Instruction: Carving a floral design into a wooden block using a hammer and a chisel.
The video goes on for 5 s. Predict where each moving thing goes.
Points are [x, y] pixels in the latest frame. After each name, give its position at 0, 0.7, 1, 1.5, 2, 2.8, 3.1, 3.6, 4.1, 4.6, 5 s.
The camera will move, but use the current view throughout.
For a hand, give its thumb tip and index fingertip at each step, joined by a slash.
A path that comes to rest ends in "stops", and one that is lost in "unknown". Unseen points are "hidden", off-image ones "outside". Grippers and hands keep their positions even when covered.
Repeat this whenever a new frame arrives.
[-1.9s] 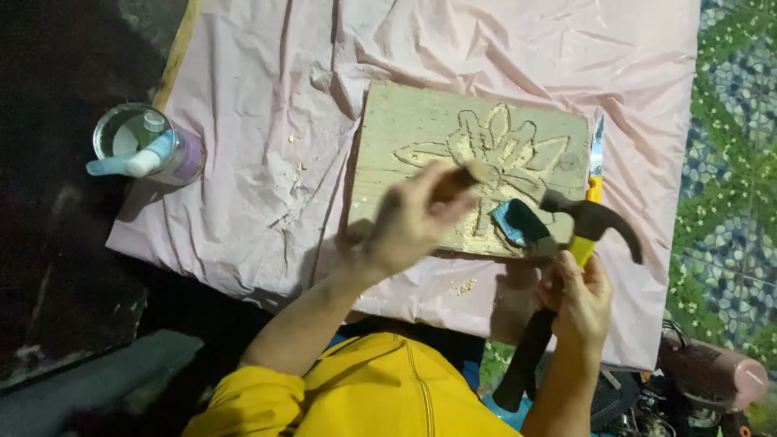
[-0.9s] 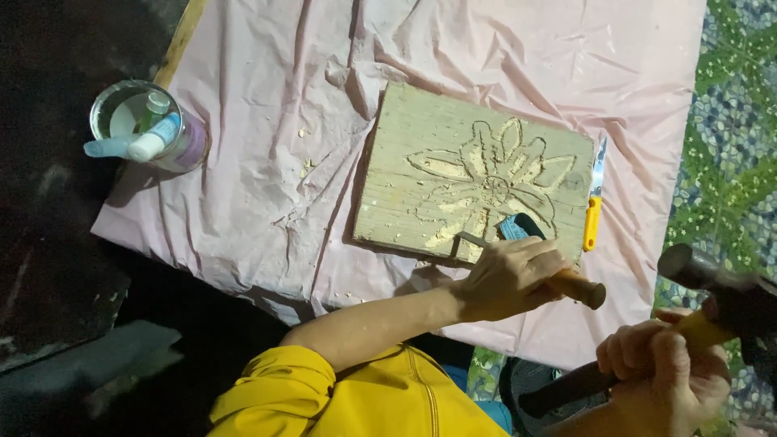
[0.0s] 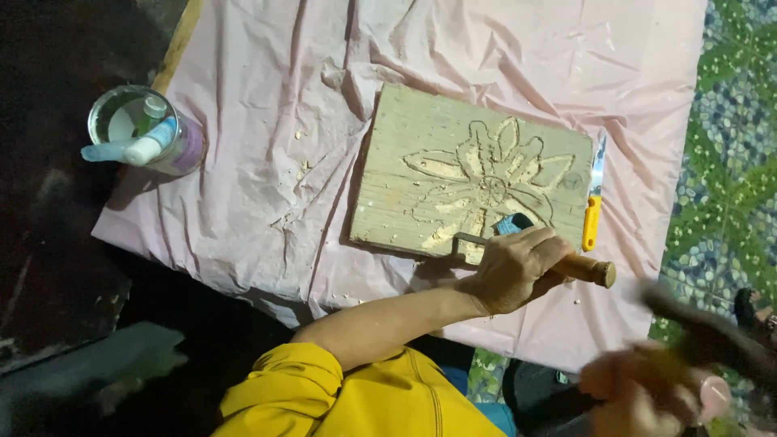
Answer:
claw hammer with yellow and black handle: [665, 362] [673, 370] [668, 370] [653, 358] [653, 359] [626, 350] [632, 354] [642, 353] [636, 350] [623, 349] [620, 347]
wood-handled chisel: [539, 256] [538, 260] [531, 255] [533, 259] [531, 256] [524, 253] [531, 263] [526, 258] stops
left hand: [580, 270]/[568, 255] [580, 264]/[565, 254] [583, 277]/[559, 254] [580, 275]/[560, 258] [579, 277]/[563, 252] [571, 254]/[547, 256] [576, 266]/[555, 268] [576, 279]/[549, 258] [576, 276]/[551, 260] [578, 273]/[546, 259] [578, 270]/[550, 255]
right hand: [618, 366]/[614, 362] [657, 357]/[649, 360] [644, 355]/[632, 364] [634, 347]/[621, 349] [630, 345]/[619, 352] [608, 339]/[591, 350] [616, 344]/[604, 345] [619, 342]/[611, 344] [614, 335]/[605, 342] [606, 340]/[594, 342] [602, 338]/[593, 344]

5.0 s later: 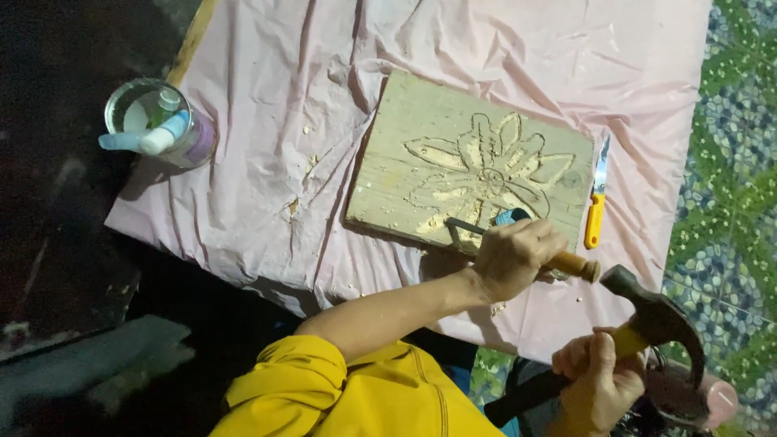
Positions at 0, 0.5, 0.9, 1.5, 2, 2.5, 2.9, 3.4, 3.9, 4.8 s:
claw hammer with yellow and black handle: [623, 341] [616, 338] [612, 336] [613, 335] [619, 338] [619, 329] [673, 380] [583, 366] [590, 367] [614, 369]
wood-handled chisel: [527, 248] [528, 252] [526, 255] [517, 257] [505, 271] [499, 267] [504, 266] [507, 269] [504, 262] [507, 259]
left hand: [580, 264]/[553, 249] [581, 267]/[558, 257] [567, 258]/[554, 258] [562, 268]/[552, 268] [551, 300]/[543, 275] [545, 290]/[520, 277] [551, 284]/[534, 270] [558, 278]/[532, 278] [528, 253]/[521, 273] [543, 252]/[534, 266]
right hand: [605, 332]/[595, 338] [598, 329]/[587, 336] [597, 327]/[585, 333] [594, 326]/[584, 336] [596, 328]/[587, 330] [600, 323]/[588, 324] [655, 376]/[634, 381] [556, 359]/[554, 356] [574, 354]/[553, 380] [587, 355]/[584, 356]

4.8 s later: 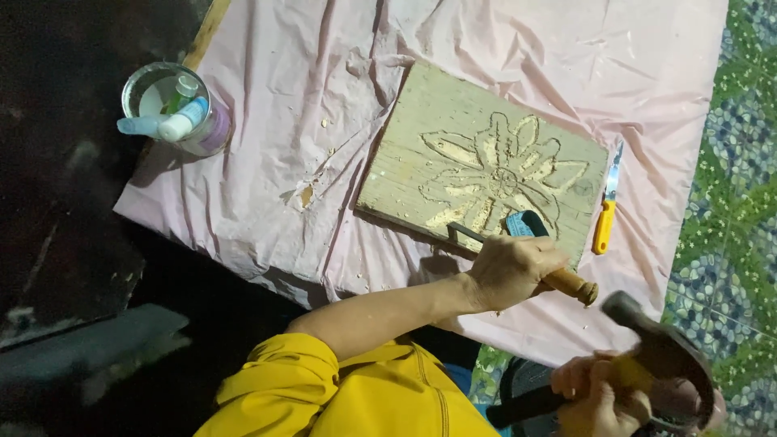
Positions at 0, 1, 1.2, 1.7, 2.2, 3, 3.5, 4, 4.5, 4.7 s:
claw hammer with yellow and black handle: [625, 374] [605, 357] [588, 352] [601, 309] [605, 269] [607, 268] [608, 266] [636, 263] [573, 209] [539, 188]
wood-handled chisel: [523, 261] [512, 249] [507, 248] [350, 164] [352, 210] [412, 227] [397, 239] [460, 164] [434, 166] [427, 166]
left hand: [560, 255]/[551, 269] [556, 256]/[534, 264] [557, 256]/[527, 262] [400, 160]/[369, 134] [395, 209]/[374, 187] [432, 240]/[462, 234] [406, 256]/[416, 264] [470, 144]/[483, 145] [434, 141]/[455, 143] [431, 137]/[440, 140]
right hand: [598, 359]/[594, 360] [590, 345]/[577, 376] [572, 342]/[561, 368] [582, 300]/[570, 303] [595, 254]/[579, 250] [600, 253]/[599, 252] [601, 253]/[598, 251] [635, 266]/[609, 259] [563, 216]/[550, 205] [530, 200]/[518, 187]

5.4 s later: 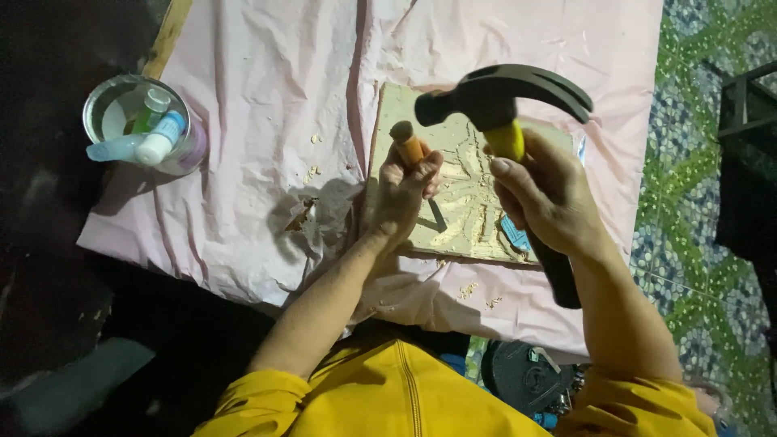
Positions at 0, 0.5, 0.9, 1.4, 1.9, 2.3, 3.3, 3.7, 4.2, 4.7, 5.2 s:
claw hammer with yellow and black handle: [510, 148] [430, 117] [434, 122] [444, 135] [440, 147] [444, 144] [448, 136] [437, 142] [435, 163] [428, 154] [429, 145]
wood-handled chisel: [420, 174] [400, 181] [395, 187] [400, 191] [407, 192] [399, 191] [400, 192] [399, 193] [407, 199] [399, 193] [400, 190]
left hand: [438, 154]/[428, 153] [406, 155]/[404, 157] [395, 159]/[393, 160] [403, 163]/[397, 167] [408, 164]/[403, 166] [400, 163]/[393, 168] [400, 161]/[393, 165] [402, 165]/[394, 166] [417, 181]/[404, 190] [404, 174]/[400, 167] [408, 173]/[402, 170]
right hand: [498, 163]/[481, 149] [422, 138]/[426, 128] [427, 143]/[427, 127] [433, 148]/[433, 148] [403, 157]/[402, 132] [428, 154]/[421, 141] [443, 152]/[442, 148] [428, 161]/[431, 154] [417, 170]/[406, 155] [416, 172]/[419, 163] [412, 162]/[418, 156]

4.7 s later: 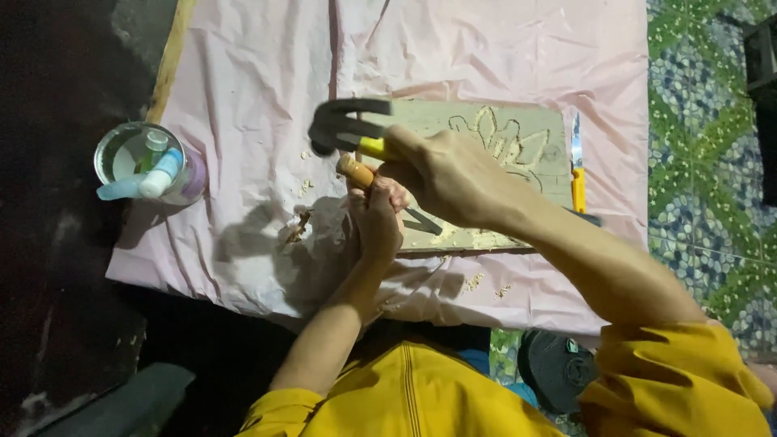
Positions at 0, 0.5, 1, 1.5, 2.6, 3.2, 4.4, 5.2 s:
claw hammer with yellow and black handle: [395, 154] [394, 146] [402, 159] [397, 140] [404, 144] [411, 157] [402, 145] [443, 164]
wood-handled chisel: [387, 197] [390, 193] [389, 198] [397, 198] [391, 203] [397, 204] [403, 202] [401, 208]
left hand: [390, 178]/[384, 171] [395, 176]/[390, 174] [392, 182]/[385, 195] [397, 176]/[393, 173] [394, 177]/[391, 178] [400, 188]/[396, 183] [406, 182]/[406, 183] [404, 181]/[399, 183]
right hand: [386, 173]/[388, 164] [381, 164]/[386, 158] [386, 171]/[390, 168] [378, 157]/[385, 148] [399, 161]/[393, 147] [402, 172]/[392, 161] [389, 163]/[395, 152] [436, 183]/[436, 171]

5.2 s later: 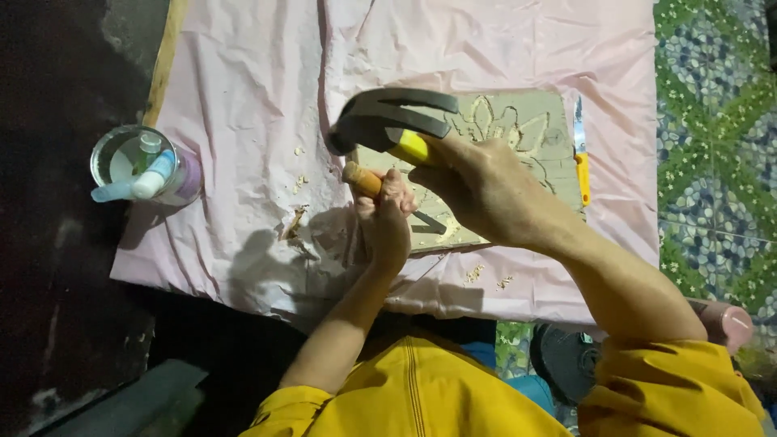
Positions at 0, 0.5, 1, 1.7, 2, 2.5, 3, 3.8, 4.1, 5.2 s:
claw hammer with yellow and black handle: [425, 153] [390, 157] [413, 161] [417, 167] [397, 172] [374, 150] [397, 162] [396, 174] [397, 171] [417, 166]
left hand: [394, 173]/[390, 175] [384, 178]/[384, 182] [391, 176]/[383, 182] [385, 183]/[380, 181] [388, 189]/[387, 188] [383, 175]/[392, 195] [386, 186]/[383, 188] [391, 193]/[385, 187] [397, 191]/[391, 194] [397, 187]/[393, 186]
right hand: [419, 173]/[418, 161] [390, 173]/[381, 162] [409, 178]/[407, 173] [417, 187]/[411, 173] [387, 194]/[373, 178] [374, 175]/[366, 158] [399, 180]/[387, 168] [390, 187]/[374, 174] [387, 181]/[372, 169] [410, 190]/[416, 183]

